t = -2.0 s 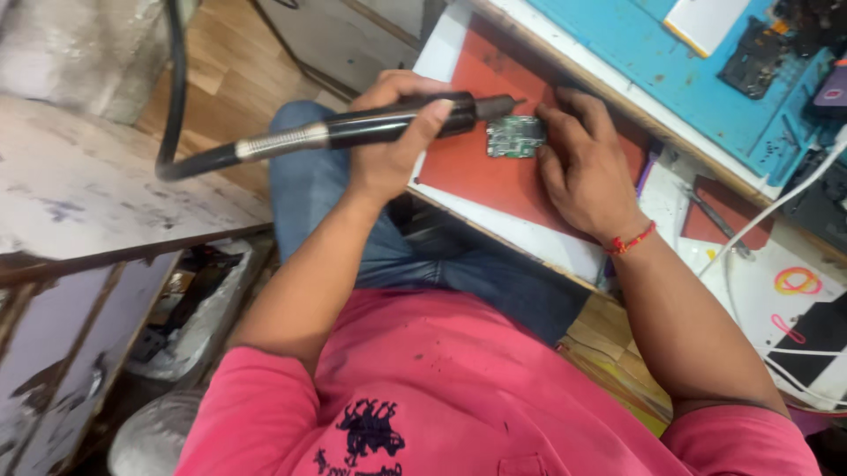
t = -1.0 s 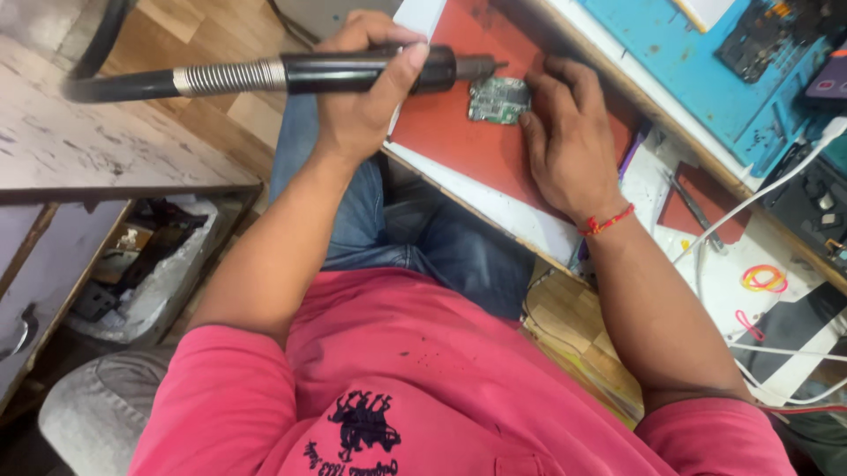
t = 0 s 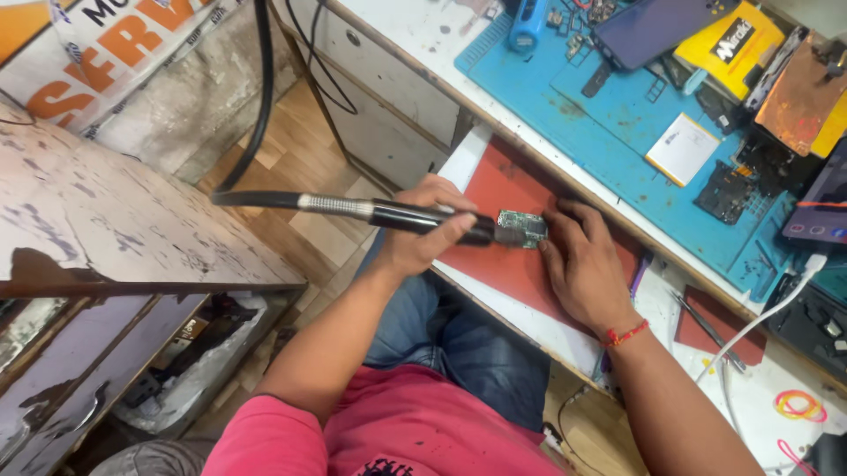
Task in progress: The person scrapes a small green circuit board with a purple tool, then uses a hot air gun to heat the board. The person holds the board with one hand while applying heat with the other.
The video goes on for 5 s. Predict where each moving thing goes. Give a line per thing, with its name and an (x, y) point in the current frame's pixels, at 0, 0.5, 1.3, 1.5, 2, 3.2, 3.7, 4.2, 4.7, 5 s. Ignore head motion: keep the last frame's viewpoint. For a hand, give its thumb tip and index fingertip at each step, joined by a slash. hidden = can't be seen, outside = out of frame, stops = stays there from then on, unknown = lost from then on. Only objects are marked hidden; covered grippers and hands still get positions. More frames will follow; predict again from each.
black hot air gun: (412, 219) (408, 215) (405, 219) (410, 214) (410, 217) (407, 199) (402, 196) (408, 196) (401, 194) (407, 200)
left hand: (468, 214)/(464, 203) (471, 210)/(468, 194) (472, 213)/(467, 195) (473, 211)/(469, 192) (472, 211)/(469, 196) (473, 206)/(471, 189) stops
right hand: (546, 243)/(551, 211) (553, 234)/(560, 201) (554, 237)/(561, 208) (552, 234)/(560, 207) (552, 238)/(558, 207) (554, 235)/(559, 201) (553, 233)/(560, 197) stops

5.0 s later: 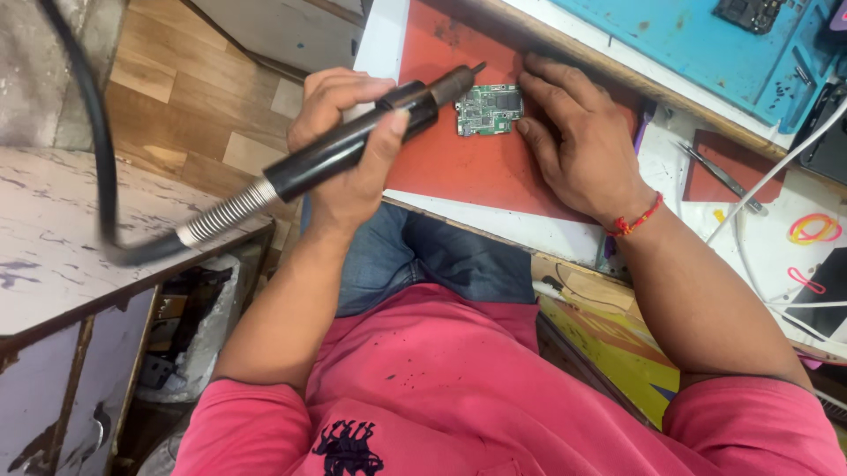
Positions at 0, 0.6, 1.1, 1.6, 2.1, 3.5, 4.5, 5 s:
black hot air gun: (323, 157) (346, 171) (335, 165) (324, 157) (320, 158) (328, 156) (325, 153) (323, 150)
left hand: (413, 134)/(395, 109) (423, 153)/(413, 127) (417, 140)/(404, 119) (407, 128)/(388, 107) (406, 130)/(391, 108) (401, 122)/(395, 106) (414, 134)/(402, 112) (404, 123)/(390, 103)

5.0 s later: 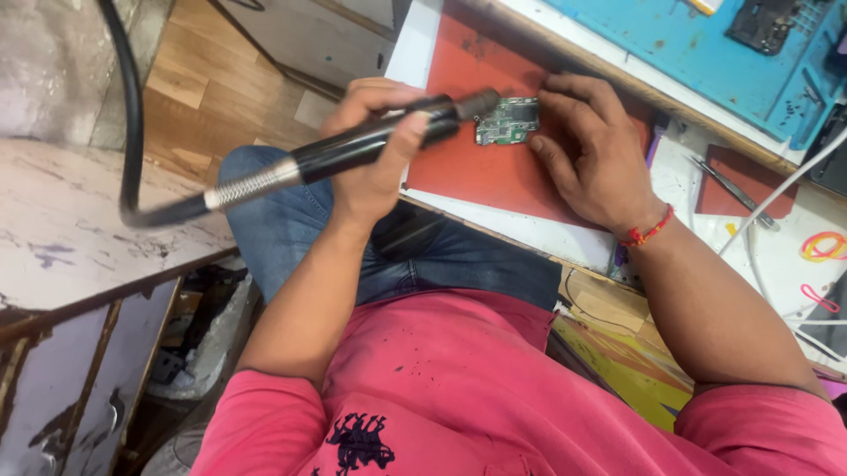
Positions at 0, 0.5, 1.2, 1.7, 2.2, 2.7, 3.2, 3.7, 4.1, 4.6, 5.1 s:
black hot air gun: (347, 149) (355, 157) (354, 154) (359, 152) (352, 147) (355, 157) (365, 148) (388, 151) (385, 156) (353, 150) (350, 152)
left hand: (427, 127)/(415, 108) (431, 134)/(421, 119) (437, 136)/(428, 120) (436, 128)/(426, 109) (432, 130)/(424, 112) (441, 132)/(429, 111) (449, 128)/(431, 106) (452, 144)/(438, 126) (451, 135)/(440, 116) (419, 114)/(406, 84) (424, 122)/(415, 106)
right hand: (535, 143)/(540, 98) (541, 141)/(544, 96) (540, 140)/(548, 91) (539, 140)/(546, 87) (541, 134)/(545, 93) (541, 133)/(546, 90) (545, 127)/(542, 88) (532, 136)/(530, 103) (537, 149)/(550, 94) (553, 133)/(638, 34) (574, 119)/(577, 53)

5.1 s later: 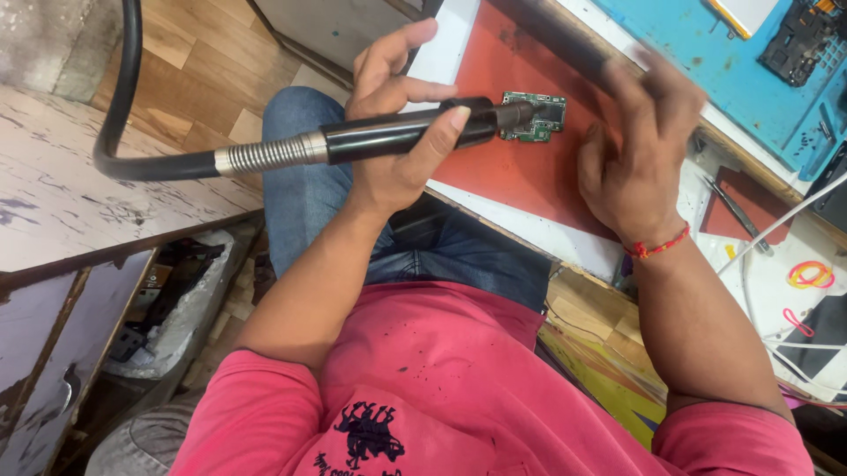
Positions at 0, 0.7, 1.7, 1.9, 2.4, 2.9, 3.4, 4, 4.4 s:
black hot air gun: (379, 136) (360, 134) (371, 123) (376, 118) (380, 138) (369, 131) (383, 145) (390, 138) (375, 136)
left hand: (460, 117)/(451, 99) (452, 115)/(443, 96) (454, 108)/(447, 88) (456, 105)/(446, 85) (466, 129)/(453, 103) (448, 120)/(447, 98) (466, 143)/(458, 119) (464, 126)/(453, 108) (463, 120)/(451, 96)
right hand: (598, 134)/(616, 70) (560, 144)/(568, 89) (559, 144)/(565, 98) stops

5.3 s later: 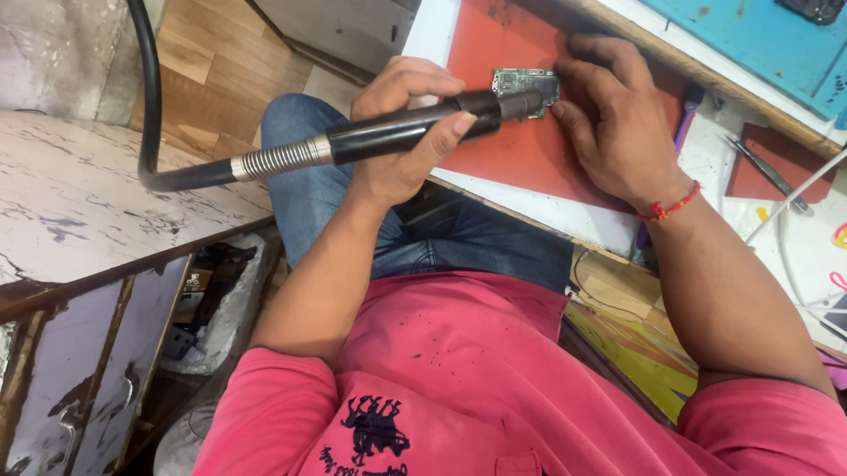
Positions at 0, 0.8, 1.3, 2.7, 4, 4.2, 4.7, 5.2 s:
black hot air gun: (384, 134) (380, 127) (379, 121) (377, 125) (377, 139) (374, 141) (366, 133) (371, 134)
left hand: (464, 120)/(450, 92) (457, 99)/(445, 88) (449, 96)/(438, 81) (459, 107)/(443, 91) (456, 117)/(442, 95) (460, 124)/(444, 100) (451, 109)/(435, 95) (451, 106)/(434, 90)

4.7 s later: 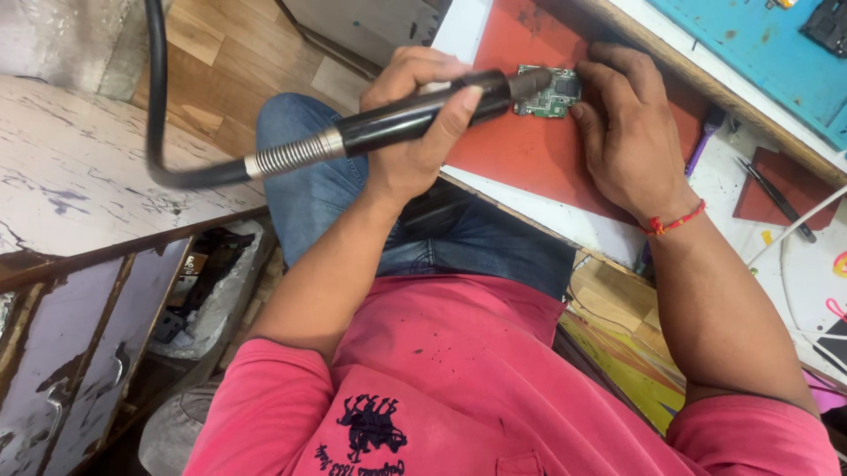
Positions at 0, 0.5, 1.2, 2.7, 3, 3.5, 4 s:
black hot air gun: (394, 122) (399, 123) (406, 135) (399, 118) (394, 118) (406, 120) (418, 127)
left hand: (482, 105)/(467, 90) (483, 102)/(467, 84) (483, 115)/(471, 91) (485, 109)/(470, 92) (472, 91)/(460, 78) (482, 94)/(467, 77) (493, 103)/(478, 74)
right hand: (579, 110)/(584, 72) (576, 112)/(582, 74) (578, 114)/(584, 77) (603, 109)/(603, 92) (596, 113)/(596, 87) (588, 112)/(594, 82) (586, 109)/(589, 72)

